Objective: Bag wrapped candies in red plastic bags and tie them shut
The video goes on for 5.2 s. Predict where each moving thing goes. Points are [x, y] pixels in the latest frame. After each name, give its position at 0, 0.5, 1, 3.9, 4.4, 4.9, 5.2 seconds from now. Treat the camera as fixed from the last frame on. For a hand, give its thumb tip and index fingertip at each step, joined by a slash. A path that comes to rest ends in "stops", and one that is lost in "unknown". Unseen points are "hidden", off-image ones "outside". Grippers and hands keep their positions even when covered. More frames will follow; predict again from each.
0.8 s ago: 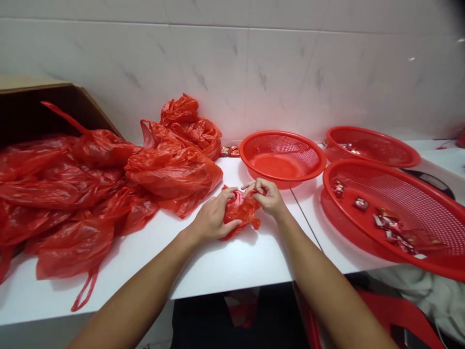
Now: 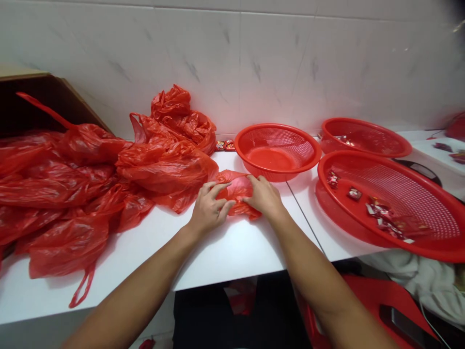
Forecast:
red plastic bag: [236, 194] [239, 199] [240, 200] [243, 201] [244, 203] [245, 205] [256, 217]
handful of wrapped candies: [343, 187] [343, 187] [343, 187] hidden hidden hidden [276, 187]
left hand: [234, 204]/[227, 211] [224, 205]/[223, 192] [237, 209]/[239, 194] [231, 213]/[230, 192] unknown
right hand: [242, 200]/[247, 178] [245, 216]/[245, 183] [237, 218]/[238, 185] unknown

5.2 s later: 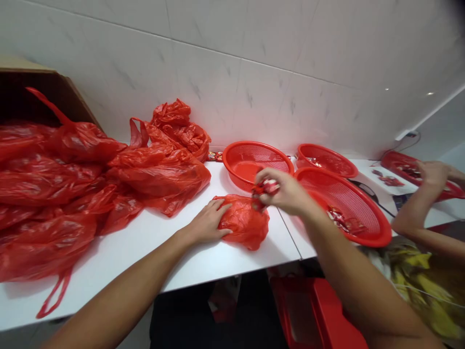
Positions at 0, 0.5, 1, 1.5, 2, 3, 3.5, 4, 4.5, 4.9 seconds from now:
red plastic bag: [243, 221] [239, 225] [242, 223] [253, 236] [306, 277] [248, 315] [270, 278] [252, 274] [231, 253] [211, 259]
handful of wrapped candies: [264, 190] [233, 210] [235, 213] [245, 223] [272, 248] hidden hidden hidden hidden hidden
left hand: [229, 231]/[231, 205] [223, 219]/[228, 202] [208, 210]/[213, 199] [218, 203]/[215, 206] [271, 208]/[269, 191] [300, 248]/[318, 241] [259, 254]/[257, 237] [253, 223]/[262, 227] [186, 222]/[182, 233] [202, 244]/[202, 230]
right hand: [260, 196]/[256, 185] [238, 221]/[234, 201] [283, 219]/[284, 210] [299, 234]/[306, 251] [365, 225]/[360, 212] [242, 255]/[237, 236] [263, 211]/[251, 230] [262, 232]/[252, 239] [269, 243]/[263, 244] [221, 264]/[222, 264]

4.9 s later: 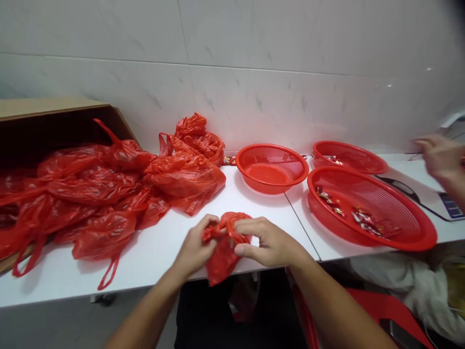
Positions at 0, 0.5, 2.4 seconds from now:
red plastic bag: [185, 181] [185, 181] [226, 203]
right hand: [233, 250]/[235, 252] [235, 225]/[236, 227] [232, 174]/[232, 165]

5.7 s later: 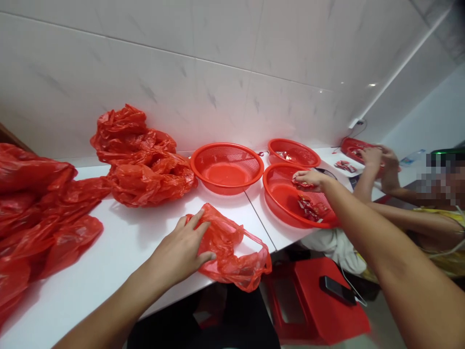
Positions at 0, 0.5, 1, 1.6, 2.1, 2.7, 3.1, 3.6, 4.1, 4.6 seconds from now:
red plastic bag: [231, 250] [238, 252] [240, 255] [244, 255] [248, 259] [227, 241] [218, 240] [228, 250] [213, 264] [217, 251]
handful of wrapped candies: hidden hidden [292, 188] hidden hidden [213, 223] [210, 233] hidden hidden hidden
left hand: [208, 254]/[210, 227] [215, 259]/[221, 232] [213, 259]/[222, 230] [219, 260]/[226, 234] [223, 242]/[233, 228] [193, 228]/[201, 209] [185, 238]/[184, 216] [181, 203]/[193, 205] [220, 226]/[224, 224] [204, 227]/[205, 227]

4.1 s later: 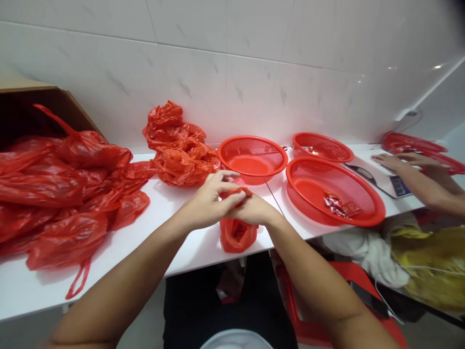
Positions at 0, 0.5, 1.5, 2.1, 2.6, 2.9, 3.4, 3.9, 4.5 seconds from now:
red plastic bag: [238, 227] [241, 220] [230, 226] [230, 216] hidden hidden hidden hidden hidden
red plastic bag: [186, 165] [186, 165] [186, 165] [186, 165] [186, 165] [186, 165] [192, 170] [229, 174] [244, 208]
left hand: [246, 196]/[248, 197] [231, 199]/[231, 201] [228, 194]/[238, 199] [226, 221]/[219, 193] unknown

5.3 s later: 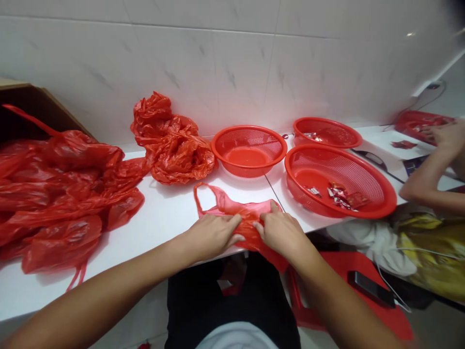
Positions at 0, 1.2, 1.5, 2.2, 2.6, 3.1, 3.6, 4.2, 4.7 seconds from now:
red plastic bag: [246, 225] [238, 214] [237, 213] [241, 210] [243, 206] [243, 210] [246, 219] [244, 238] [237, 241]
handful of wrapped candies: [333, 192] [312, 183] [308, 181] [241, 206] [240, 208] [241, 210] hidden hidden hidden
left hand: [236, 230]/[234, 231] [230, 222]/[224, 202] [229, 220]/[224, 200] [232, 229]/[230, 208] [215, 193]/[209, 172] [209, 211]/[207, 203] [229, 192]/[233, 180] [236, 205]/[237, 206] [242, 202]/[254, 206]

